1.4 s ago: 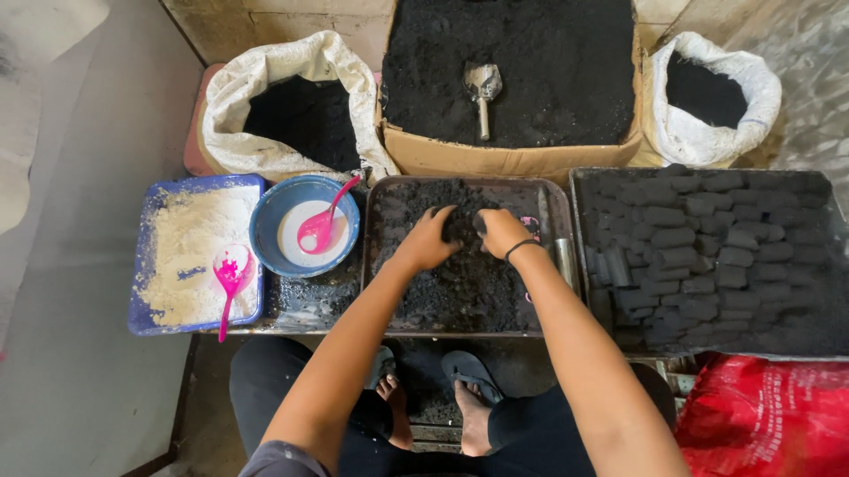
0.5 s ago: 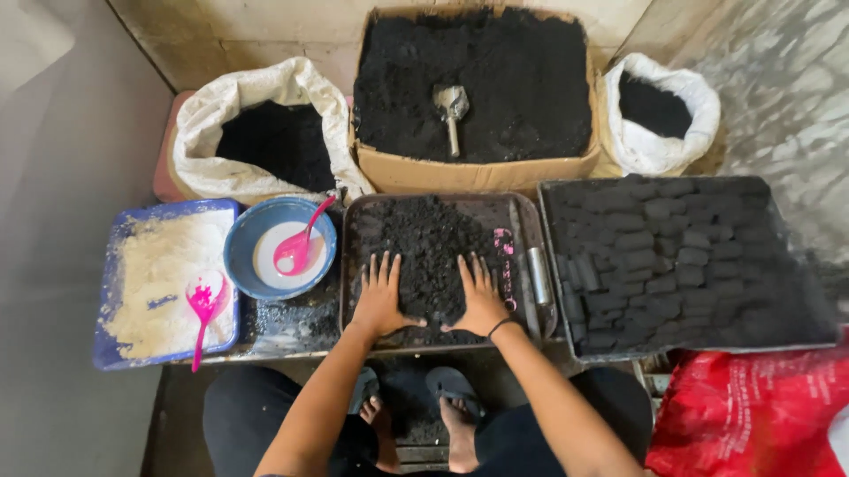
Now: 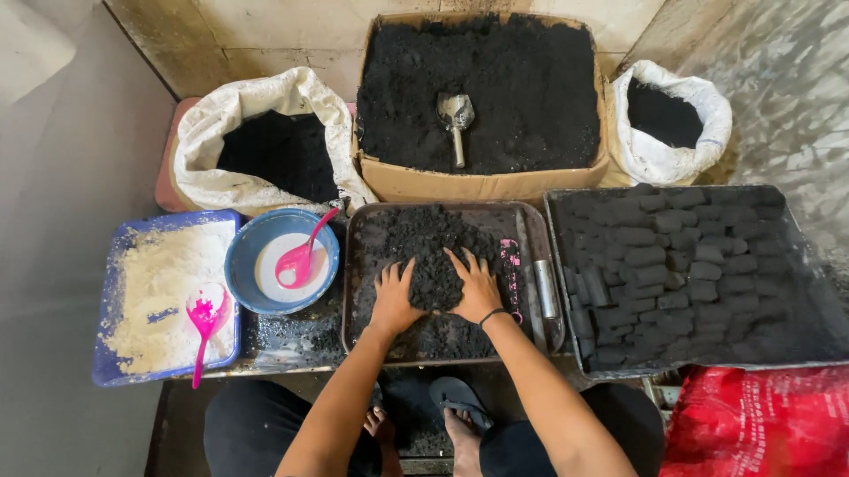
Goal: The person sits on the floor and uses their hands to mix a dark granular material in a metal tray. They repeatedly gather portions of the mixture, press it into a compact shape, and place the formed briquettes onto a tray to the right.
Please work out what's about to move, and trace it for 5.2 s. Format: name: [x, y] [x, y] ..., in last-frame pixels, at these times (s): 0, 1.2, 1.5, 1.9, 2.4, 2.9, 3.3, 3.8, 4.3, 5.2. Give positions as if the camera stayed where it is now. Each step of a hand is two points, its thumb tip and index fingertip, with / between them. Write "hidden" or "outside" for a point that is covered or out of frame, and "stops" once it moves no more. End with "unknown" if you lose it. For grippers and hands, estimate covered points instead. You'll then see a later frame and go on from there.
left hand: [428, 312]/[413, 259] [431, 268]/[416, 249] [426, 254]/[414, 244] [439, 262]/[418, 248] [436, 254]/[424, 251] [423, 256]/[424, 243] [435, 260]/[437, 237] [421, 335]/[392, 258] [437, 304]/[416, 244] [403, 265]/[411, 247]
right hand: [446, 316]/[446, 249] [452, 281]/[461, 251] [458, 269]/[456, 247] [456, 274]/[448, 240] [452, 260]/[452, 241] [452, 256]/[451, 247] [437, 254]/[443, 237] [437, 323]/[467, 245] [434, 298]/[447, 242] [464, 260]/[458, 240]

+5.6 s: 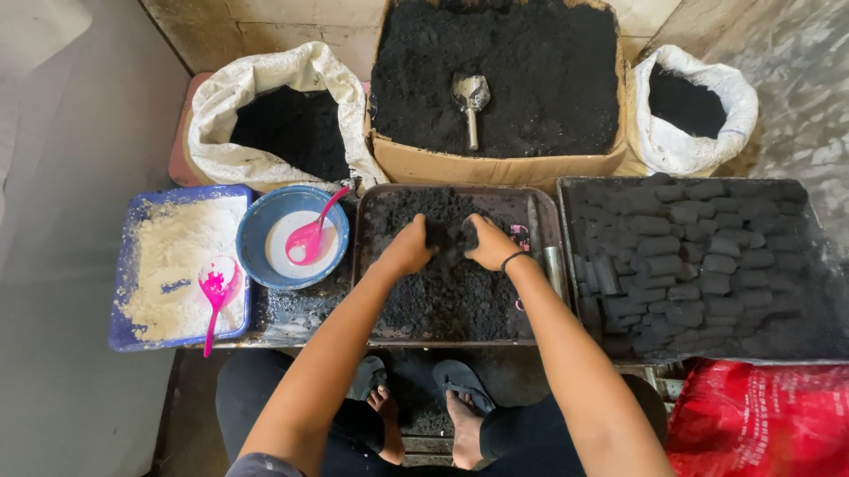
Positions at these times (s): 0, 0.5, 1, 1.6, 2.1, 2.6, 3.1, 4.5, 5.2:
left hand: [438, 249]/[425, 226] [438, 243]/[427, 236] [436, 242]/[428, 230] [432, 235]/[427, 223] [442, 230]/[438, 215] [435, 246]/[411, 210] [444, 284]/[420, 208] [415, 244]/[418, 226] [436, 246]/[426, 230]
right hand: [464, 254]/[463, 228] [463, 243]/[465, 238] [468, 238]/[463, 226] [464, 240]/[461, 232] [461, 236]/[454, 220] [456, 256]/[451, 211] [443, 251]/[473, 200] [468, 241]/[467, 230] [466, 243]/[464, 238]

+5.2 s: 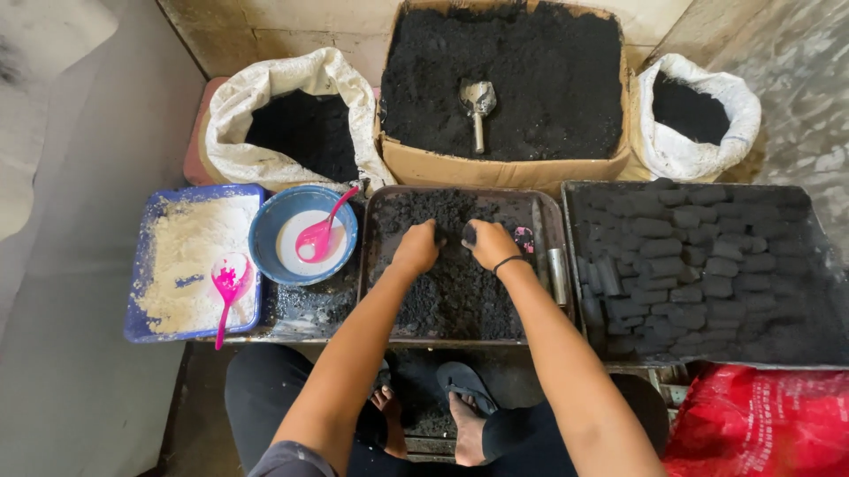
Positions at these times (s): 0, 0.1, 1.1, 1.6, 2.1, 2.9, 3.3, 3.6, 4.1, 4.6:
left hand: [443, 245]/[434, 230] [448, 242]/[434, 228] [447, 231]/[432, 225] [449, 231]/[436, 227] [442, 240]/[435, 233] [387, 232]/[395, 210] [423, 220]/[413, 216] [458, 213]/[447, 221] [458, 221]/[457, 224] [449, 227]/[452, 230]
right hand: [472, 243]/[471, 238] [469, 247]/[465, 234] [479, 247]/[475, 225] [464, 240]/[468, 227] [471, 240]/[469, 225] [483, 255]/[494, 236] [472, 254]/[484, 232] [451, 241]/[461, 215] [467, 237]/[469, 217] [462, 234]/[462, 226]

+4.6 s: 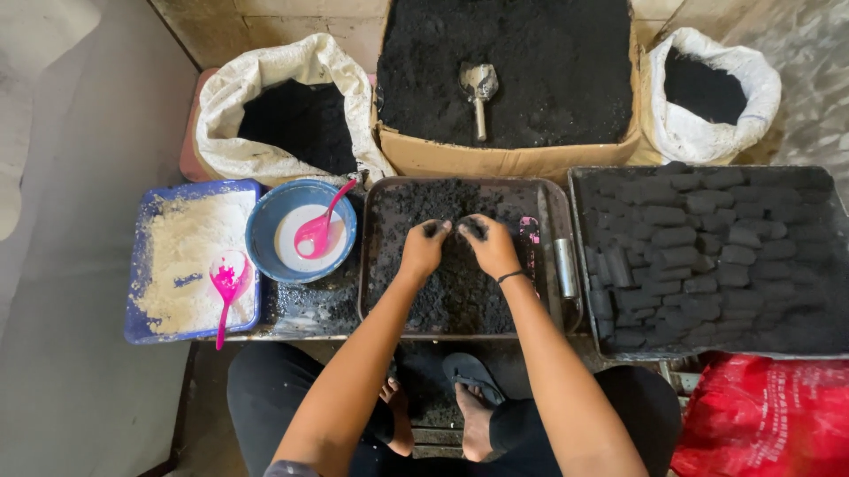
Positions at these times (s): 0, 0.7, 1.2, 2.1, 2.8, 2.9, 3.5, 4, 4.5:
left hand: [449, 223]/[452, 226] [421, 208]/[402, 183] [411, 219]/[409, 207] [446, 224]/[440, 219] [452, 230]/[443, 230] [450, 231]/[446, 227] [458, 232]/[449, 208] [425, 337]/[398, 254] [449, 313]/[418, 239]
right hand: [462, 230]/[463, 222] [498, 206]/[508, 191] [449, 218]/[459, 201] [478, 238]/[484, 217] [479, 238]/[469, 215] [478, 238]/[471, 220] [474, 231]/[469, 220] [487, 320]/[489, 237] [470, 317]/[493, 245]

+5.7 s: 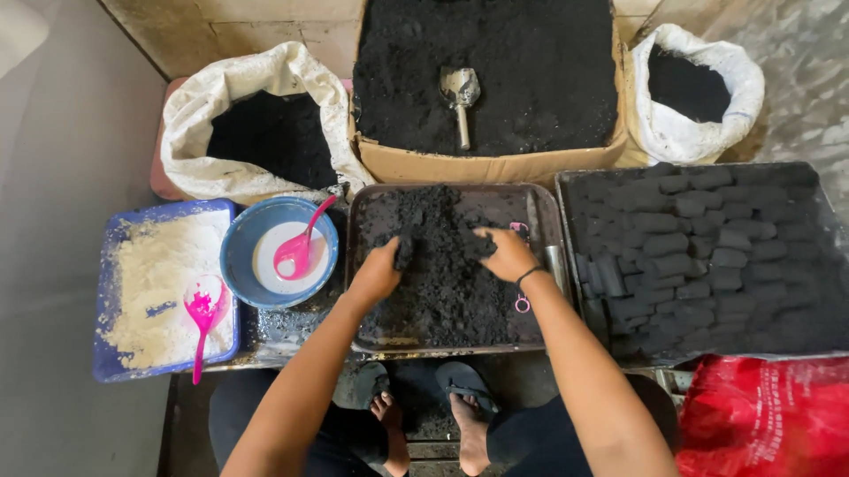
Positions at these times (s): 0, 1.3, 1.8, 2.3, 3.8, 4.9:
left hand: [397, 266]/[404, 241] [428, 256]/[430, 227] [442, 259]/[440, 224] [416, 329]/[390, 250] [425, 287]/[420, 240] [437, 289]/[422, 233]
right hand: [483, 258]/[474, 241] [464, 246]/[456, 234] [463, 245]/[454, 227] [459, 310]/[491, 238] [477, 267]/[463, 242] [447, 287]/[444, 230]

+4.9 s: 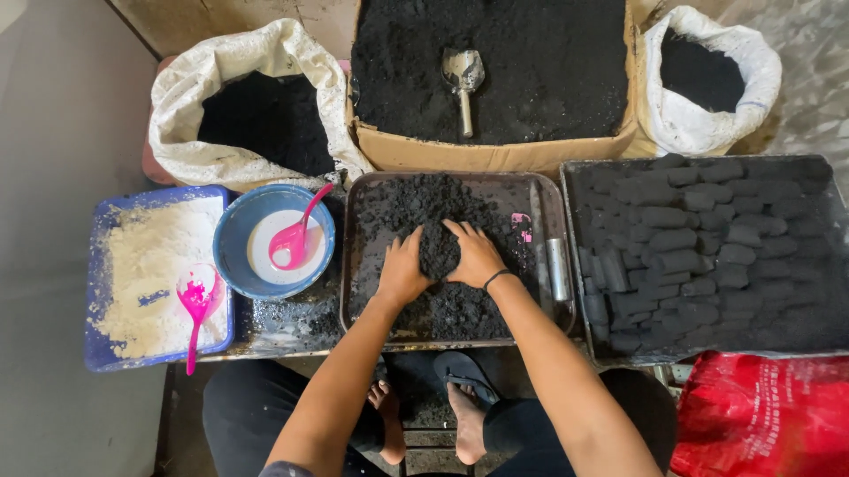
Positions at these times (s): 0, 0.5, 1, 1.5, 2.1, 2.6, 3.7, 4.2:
left hand: [436, 281]/[421, 224] [444, 265]/[435, 213] [456, 240]/[437, 222] [417, 229]/[415, 238] [435, 229]/[426, 231] [430, 229]/[411, 234] [440, 227]/[414, 237] [437, 231]/[429, 224]
right hand: [446, 280]/[444, 221] [446, 268]/[451, 220] [453, 266]/[454, 225] [464, 263]/[467, 222] [439, 242]/[438, 221] [444, 232]/[444, 217] [446, 254]/[443, 225] [445, 242]/[447, 224]

